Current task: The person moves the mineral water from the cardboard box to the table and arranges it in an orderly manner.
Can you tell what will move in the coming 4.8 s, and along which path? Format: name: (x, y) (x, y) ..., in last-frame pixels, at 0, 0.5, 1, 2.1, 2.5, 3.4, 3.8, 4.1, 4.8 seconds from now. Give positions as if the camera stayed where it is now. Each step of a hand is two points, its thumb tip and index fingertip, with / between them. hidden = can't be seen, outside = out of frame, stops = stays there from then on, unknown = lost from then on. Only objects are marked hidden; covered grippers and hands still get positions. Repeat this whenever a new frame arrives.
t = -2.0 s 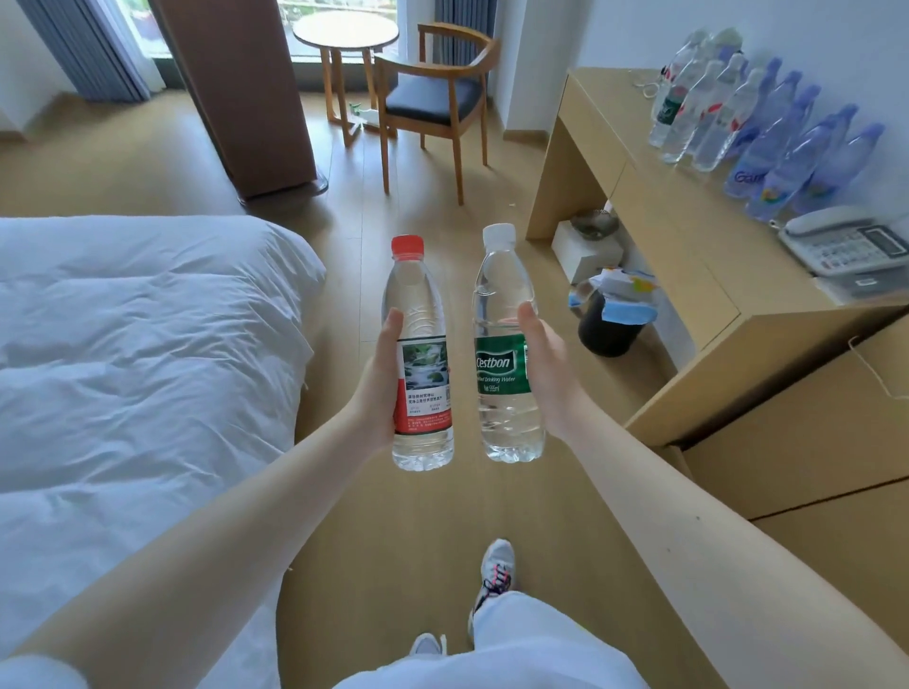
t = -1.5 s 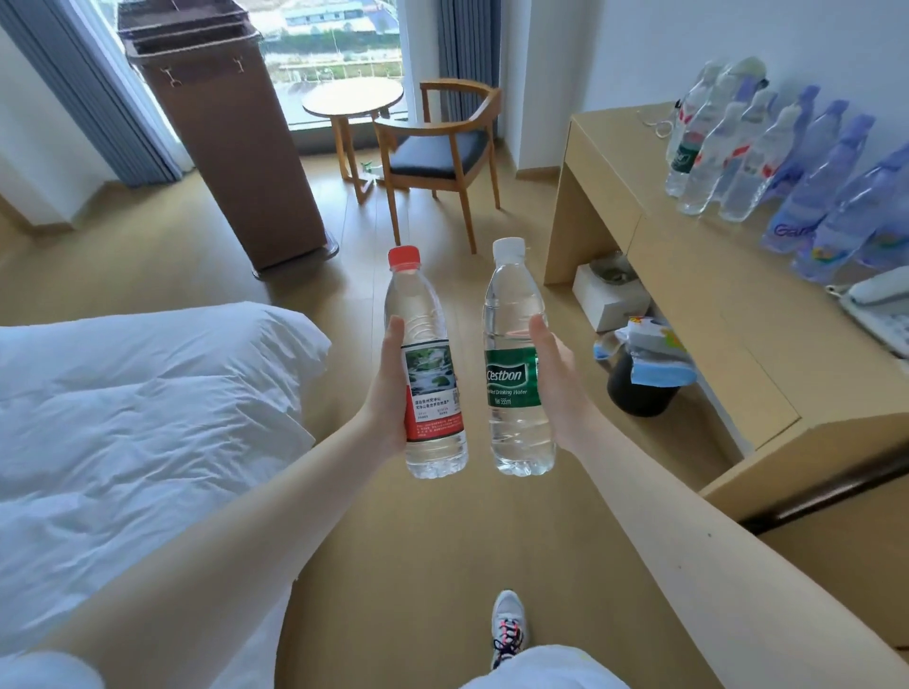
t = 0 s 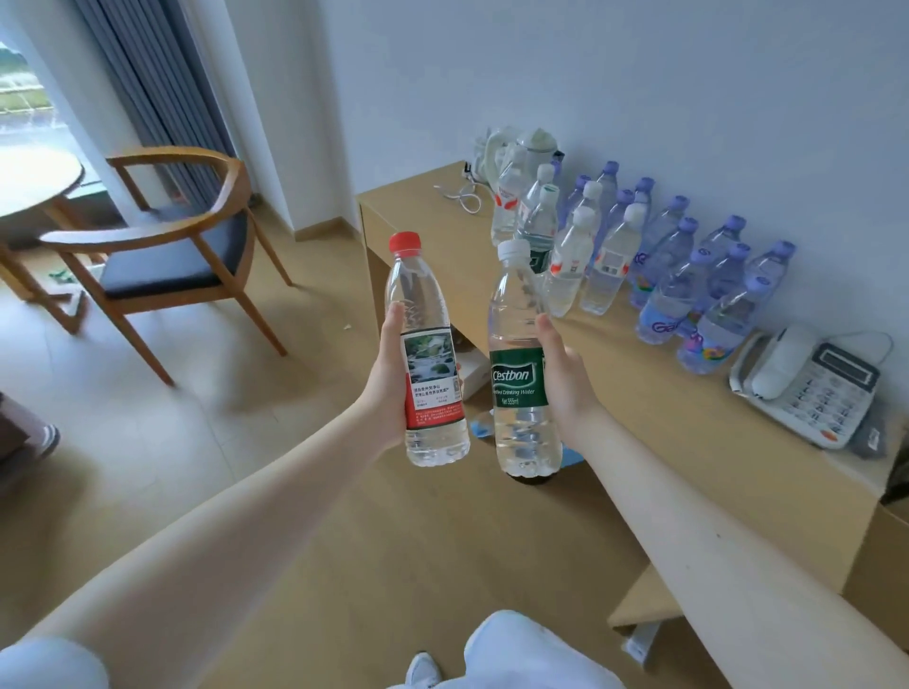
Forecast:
red-capped water bottle: (426, 355) (375, 269) (379, 189) (441, 148) (446, 157) (452, 167) (449, 168) (449, 168) hidden
green-label C'estbon water bottle: (520, 364) (438, 261) (432, 188) (463, 163) (469, 178) (471, 175) (468, 177) (468, 177) hidden
left hand: (404, 304)/(453, 344) (358, 224)/(395, 266) (391, 165)/(394, 196) (441, 160)/(450, 146) (445, 170)/(451, 155) (450, 180)/(454, 168) (430, 198)/(430, 184) (432, 215)/(441, 211) (391, 464)/(434, 467)
right hand: (534, 320)/(502, 344) (446, 228)/(426, 245) (426, 162)/(424, 184) (447, 162)/(473, 163) (452, 180)/(477, 179) (455, 184)/(478, 166) (446, 197)/(474, 202) (445, 225)/(471, 238) (388, 505)/(416, 551)

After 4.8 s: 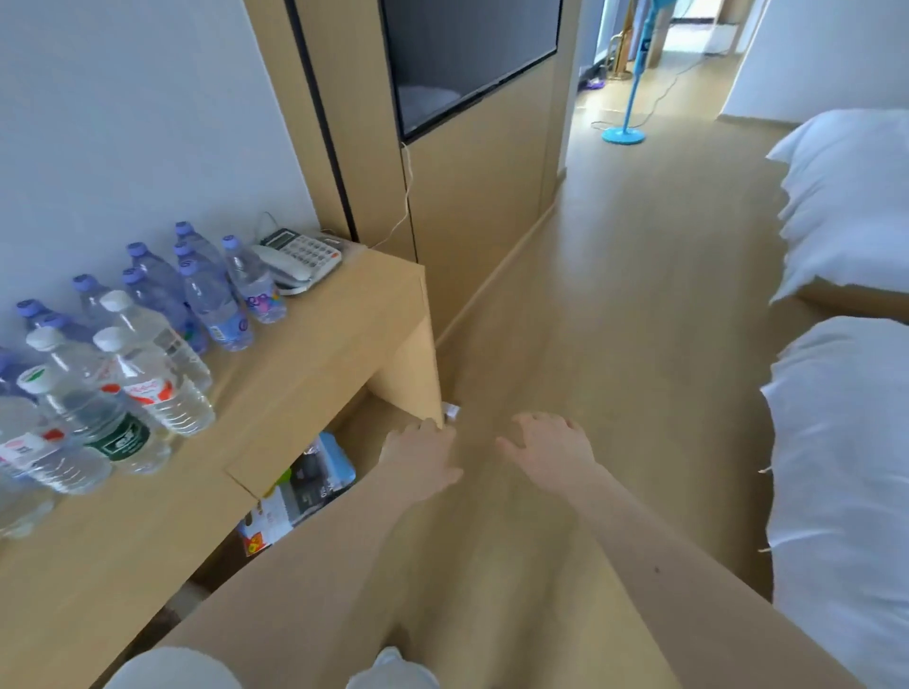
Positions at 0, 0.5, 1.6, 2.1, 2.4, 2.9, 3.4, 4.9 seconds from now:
left hand: (460, 462)/(447, 432) (565, 412)/(551, 390) (601, 287)/(594, 275) (670, 239)/(660, 231) (679, 230)/(668, 224) (670, 184)/(664, 183) (650, 157)/(644, 157) (713, 104)/(711, 103)
right hand: (499, 434)/(515, 415) (599, 408)/(616, 404) (630, 286)/(644, 290) (691, 233)/(699, 234) (704, 225)/(712, 227) (686, 190)/(697, 192) (672, 158)/(680, 159) (730, 108)/(736, 111)

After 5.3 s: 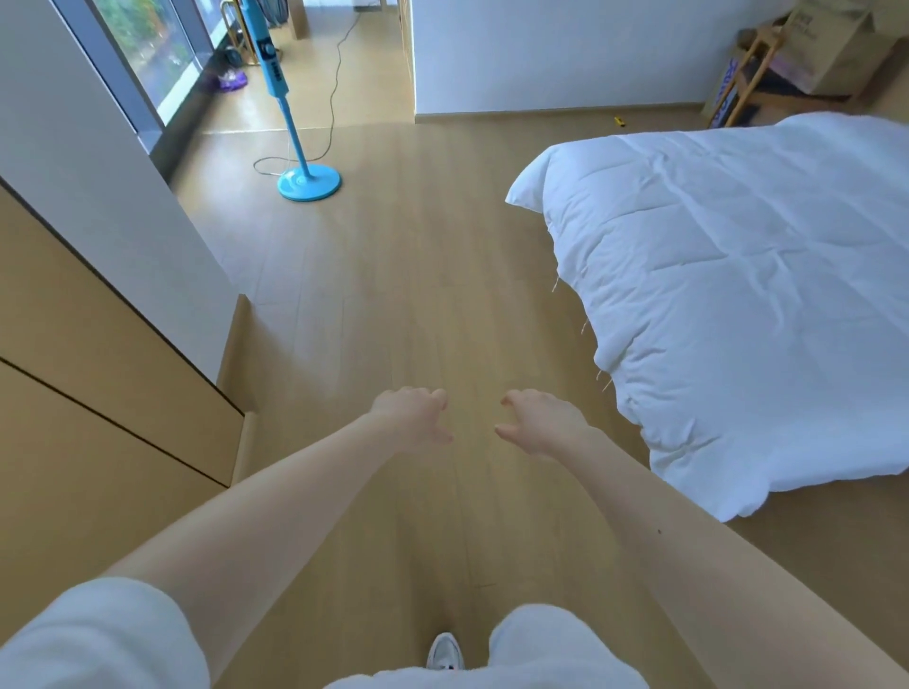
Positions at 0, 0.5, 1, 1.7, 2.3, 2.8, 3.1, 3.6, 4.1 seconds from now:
left hand: (455, 431)/(441, 398) (411, 330)/(400, 309) (437, 249)/(426, 238) (435, 163)/(429, 157) (425, 128)/(423, 124) (444, 85)/(441, 83) (453, 74)/(449, 72) (453, 54)/(452, 54) (449, 32)/(450, 32)
right hand: (495, 422)/(503, 395) (456, 322)/(463, 308) (463, 238)/(468, 234) (467, 155)/(475, 157) (447, 124)/(455, 126) (462, 80)/(467, 83) (468, 69)/(473, 73) (472, 54)/(478, 58) (466, 29)/(473, 33)

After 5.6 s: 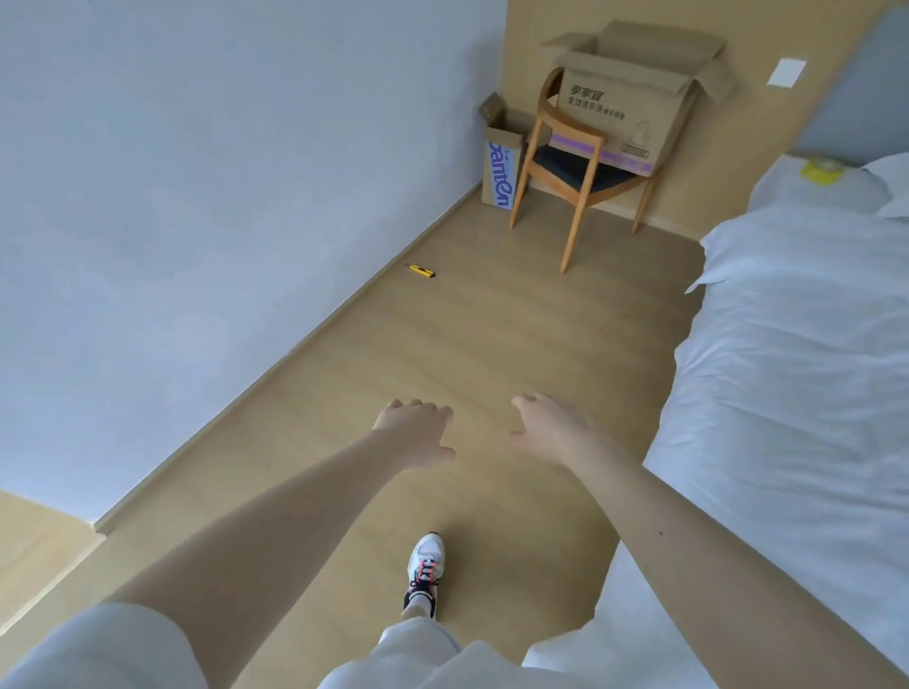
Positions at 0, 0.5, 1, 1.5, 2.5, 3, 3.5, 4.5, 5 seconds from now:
left hand: (454, 442)/(446, 415) (439, 292)/(441, 274) (493, 242)/(492, 233) (551, 187)/(550, 182) (563, 111)/(560, 111) (588, 83)/(584, 82) (625, 55)/(621, 54) (619, 42)/(617, 43) (609, 78)/(609, 78)
right hand: (505, 430)/(515, 401) (477, 296)/(490, 282) (525, 244)/(537, 235) (574, 187)/(582, 185) (581, 108)/(592, 109) (606, 80)/(613, 82) (637, 55)/(642, 55) (637, 50)/(644, 53) (630, 85)/(634, 89)

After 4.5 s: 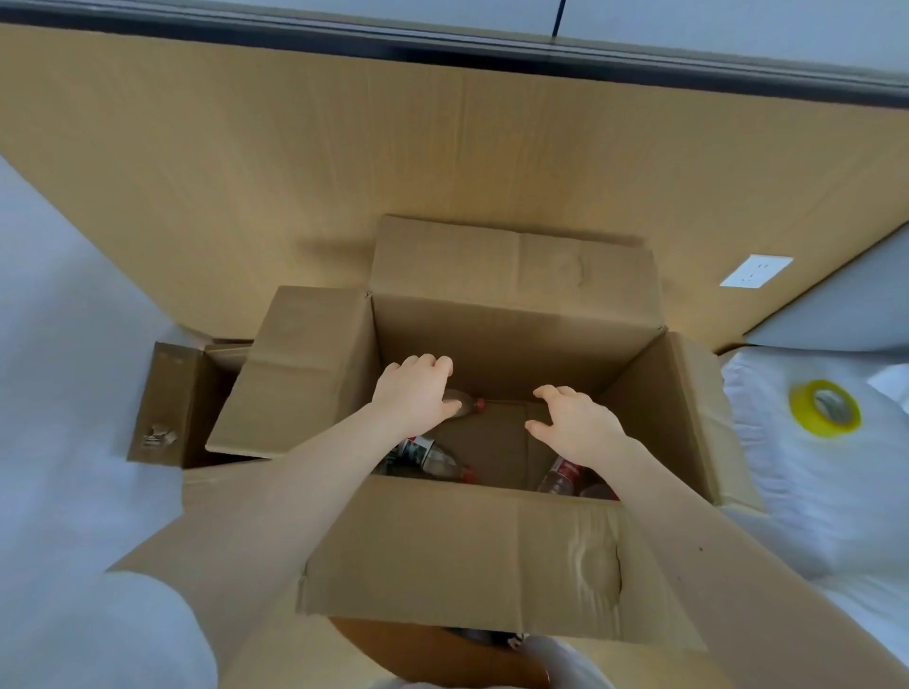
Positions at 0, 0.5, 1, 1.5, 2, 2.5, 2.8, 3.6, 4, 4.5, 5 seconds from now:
red-capped water bottle: (423, 456) (423, 456) (423, 456) (431, 453) (434, 431) (445, 427) (466, 412) (457, 368) (479, 343) (648, 368) outside
red-capped water bottle: hidden (448, 496) (448, 496) (449, 495) (486, 475) (497, 463) (514, 446) (559, 404) (612, 357) (833, 423) outside
left hand: (462, 394)/(448, 364) (451, 412)/(444, 389) (428, 441)/(440, 415) (429, 449)/(437, 435) (431, 431)/(435, 412) (444, 430)/(447, 409) (468, 419)/(469, 393) (476, 386)/(457, 354) (503, 337)/(475, 316) (683, 341)/(663, 318) outside
right hand: (527, 417)/(534, 387) (508, 423)/(511, 400) (490, 477)/(485, 451) (486, 506)/(478, 480) (516, 474)/(499, 447) (516, 457)/(498, 440) (535, 446)/(512, 421) (576, 414)/(565, 365) (620, 419)/(658, 366) (751, 453)/(800, 404) outside

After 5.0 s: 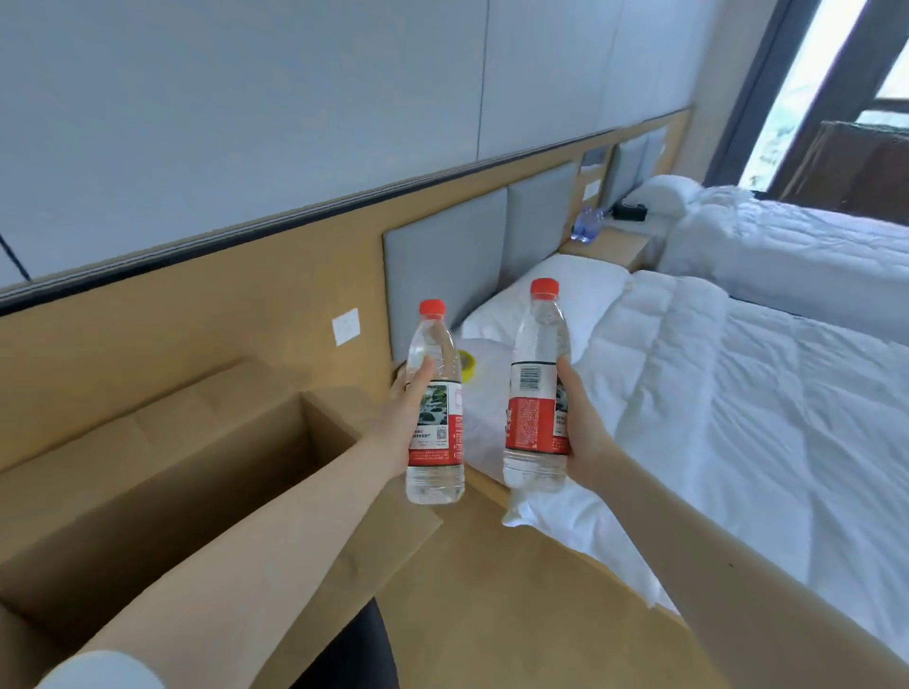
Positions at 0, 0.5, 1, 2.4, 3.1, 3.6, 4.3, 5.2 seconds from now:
red-capped water bottle: (433, 405) (782, 482) outside outside hidden hidden hidden hidden
red-capped water bottle: (540, 389) outside outside hidden hidden hidden hidden hidden
left hand: (437, 359)/(444, 376) (818, 432)/(807, 460) outside outside unknown
right hand: (552, 353)/(511, 388) outside outside unknown

